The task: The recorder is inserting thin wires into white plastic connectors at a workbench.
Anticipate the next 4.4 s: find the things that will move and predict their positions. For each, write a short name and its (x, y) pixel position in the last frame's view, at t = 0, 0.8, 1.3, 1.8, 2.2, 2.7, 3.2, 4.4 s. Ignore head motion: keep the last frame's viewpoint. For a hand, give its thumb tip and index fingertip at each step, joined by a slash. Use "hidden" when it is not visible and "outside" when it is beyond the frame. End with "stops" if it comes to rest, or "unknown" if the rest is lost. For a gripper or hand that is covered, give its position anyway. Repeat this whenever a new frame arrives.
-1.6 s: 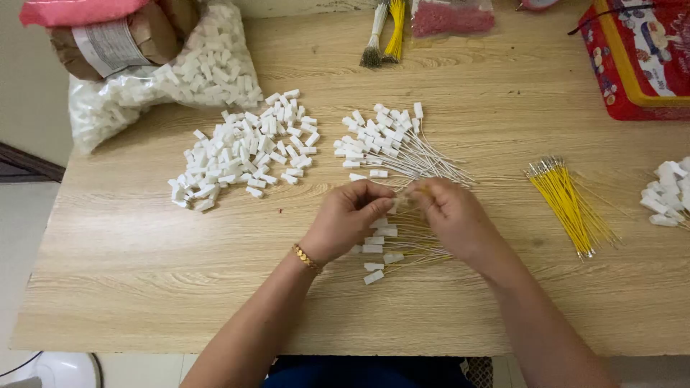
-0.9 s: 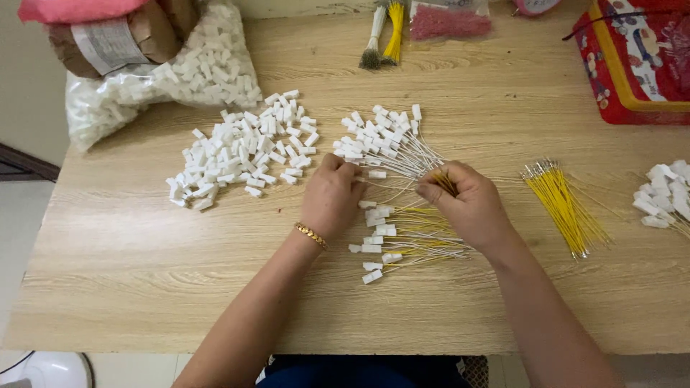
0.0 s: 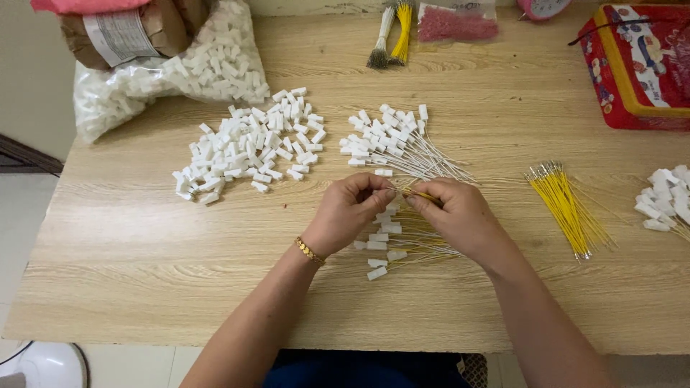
left hand: (391, 194)/(391, 191) (383, 188)/(389, 182) (381, 179)/(390, 182) (385, 176)/(390, 187) (393, 179)/(394, 191) (389, 184)/(391, 193) (391, 196)/(392, 201) (383, 187)/(381, 172)

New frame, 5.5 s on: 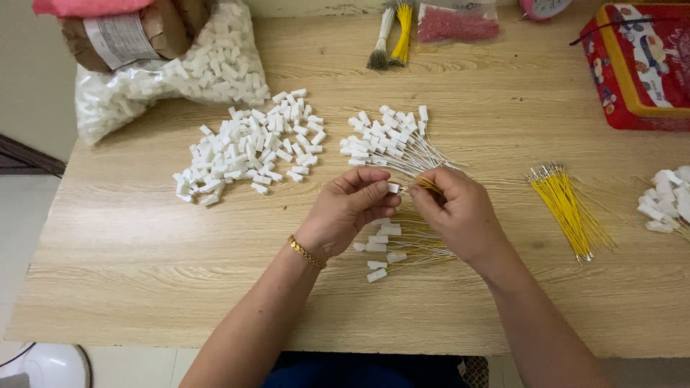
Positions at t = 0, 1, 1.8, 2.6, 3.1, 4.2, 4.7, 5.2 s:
small bunch of yellow wires: (427, 185) (425, 190) (438, 184) (427, 189) (434, 189) (433, 199) (428, 204) (424, 212)
white connector with wire: hidden hidden (355, 162) (391, 188) (394, 190) (395, 196) (393, 202) (386, 206)
left hand: (384, 183)/(385, 175) (356, 164)/(356, 148) (360, 171)/(357, 157) (382, 189)/(387, 178) (383, 188)/(388, 179) (386, 194)/(391, 184) (383, 198)/(388, 190) (376, 201)/(381, 195)
right hand: (416, 191)/(412, 191) (416, 197)/(403, 188) (418, 191)/(417, 183) (412, 198)/(416, 188) (421, 196)/(419, 188) (418, 205)/(420, 198) (414, 210)/(415, 204) (415, 218)/(411, 212)

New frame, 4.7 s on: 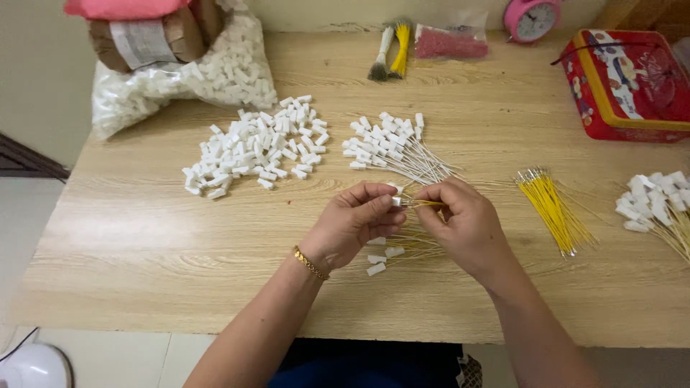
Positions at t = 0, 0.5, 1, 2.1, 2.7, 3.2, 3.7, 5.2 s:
small bunch of yellow wires: (428, 203) (425, 209) (431, 205) (420, 212) (418, 212) (426, 197) (448, 167) hidden
bundle of white connectors with yellow and white wires: (397, 242) (397, 242) (397, 242) (397, 242) (397, 242) (397, 242) (414, 234) (392, 236)
left hand: (387, 197)/(390, 190) (380, 200)/(384, 195) (381, 194)/(386, 189) (392, 205)/(393, 202) (388, 205)/(391, 200) (397, 211)/(396, 206) (430, 217)/(422, 182) (377, 290)/(354, 222)
right hand: (415, 208)/(416, 202) (416, 215)/(413, 210) (417, 209)/(417, 202) (408, 217)/(411, 216) (402, 220)/(408, 214) (424, 203)/(413, 207) (446, 175)/(438, 171) (411, 243)/(415, 244)

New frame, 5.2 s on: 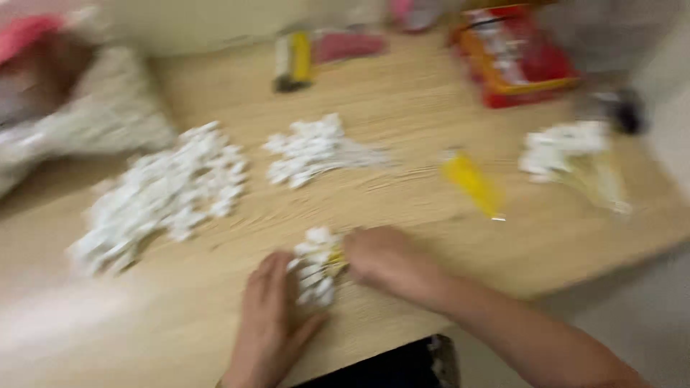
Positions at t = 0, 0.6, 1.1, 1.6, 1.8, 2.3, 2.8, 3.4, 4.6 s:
small bunch of yellow wires: hidden hidden hidden (584, 118) (451, 147) (353, 185) (345, 191) (351, 197) (361, 175)
bundle of white connectors with yellow and white wires: (330, 263) (648, 142) (625, 153) (555, 175) stops
white connector with wire: hidden hidden hidden (317, 176) (305, 187) (314, 195) (309, 200) (312, 205) (315, 247)
left hand: (330, 318)/(291, 254) (288, 269)/(291, 256) (325, 306)/(305, 264) (301, 231)/(293, 195) (305, 194)/(299, 182) (314, 204)/(311, 189) (311, 208)/(308, 194) (307, 206)/(306, 193) (317, 196)/(309, 183)
right hand: (354, 263)/(358, 262) (622, 180)/(636, 183) (598, 178)/(629, 175) (566, 134)/(566, 118) (446, 159)/(444, 147) (339, 200)/(339, 190) (337, 198)/(332, 190) (337, 205)/(337, 203) (354, 182)/(346, 169)

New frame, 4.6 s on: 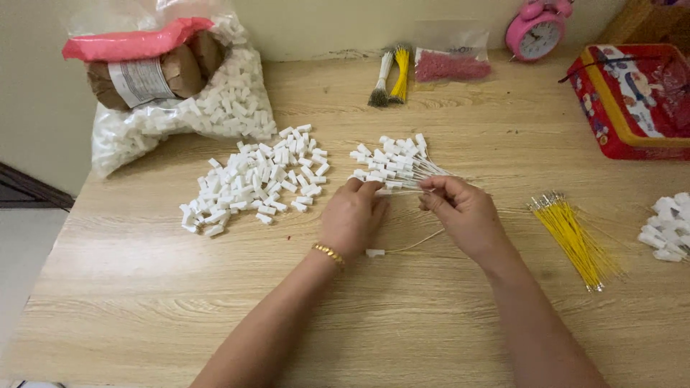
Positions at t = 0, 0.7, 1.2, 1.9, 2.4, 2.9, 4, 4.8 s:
small bunch of yellow wires: (433, 191) (419, 208) hidden hidden hidden hidden hidden hidden
white connector with wire: (382, 192) (388, 207) (391, 212) (391, 213) (390, 213) (395, 215) (390, 241) (390, 241)
white connector with wire: hidden hidden hidden hidden hidden hidden (378, 178) (379, 193)
small bunch of yellow wires: hidden hidden hidden hidden hidden hidden (569, 209) (633, 171)
left hand: (384, 204)/(378, 190) (379, 209)/(381, 202) (382, 213)/(385, 204) (382, 210)/(385, 204) (381, 209)/(384, 203) (386, 213)/(388, 208) (388, 184)/(388, 173) (387, 202)/(388, 192)
right hand: (425, 197)/(420, 183) (412, 212)/(411, 208) (410, 217)/(406, 214) (410, 216)/(410, 217) (409, 215)/(410, 218) (409, 217)/(408, 223) (562, 221)/(584, 210) (638, 185)/(633, 177)

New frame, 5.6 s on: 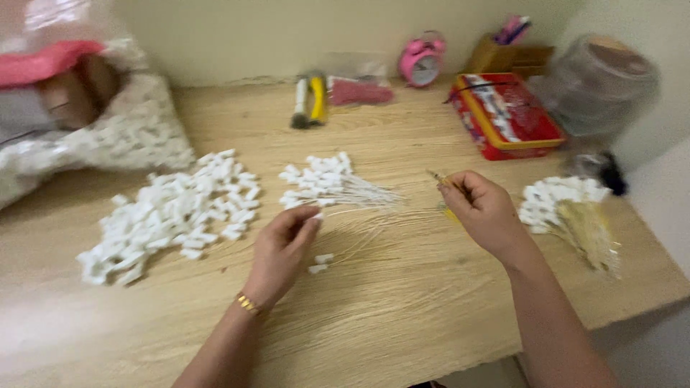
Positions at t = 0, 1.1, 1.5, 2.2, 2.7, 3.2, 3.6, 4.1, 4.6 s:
white connector with wire: (317, 217) (324, 223) (327, 225) (329, 227) (333, 231) (322, 248) stops
white connector with wire: hidden (328, 203) (328, 203) (328, 203) (328, 203) (326, 201) (326, 203) (334, 223) (335, 222)
small bunch of yellow wires: (443, 181) (364, 214) (358, 218) (356, 220) (360, 218) (392, 187) (373, 202) (356, 220) (371, 216)
left hand: (319, 223)/(320, 212) (319, 221)/(324, 213) (320, 224)/(325, 216) (324, 225)/(327, 219) (329, 234)/(330, 226) (325, 214)/(323, 200) (323, 211)/(324, 206) (334, 224)/(335, 221) (326, 224)/(330, 216)
right hand: (446, 189)/(442, 194) (349, 224)/(349, 224) (345, 227)/(347, 229) (347, 231)/(343, 227) (352, 220)/(350, 233) (378, 188)/(374, 195) (365, 209)/(364, 219) (347, 232)/(346, 230) (357, 223)/(354, 220)

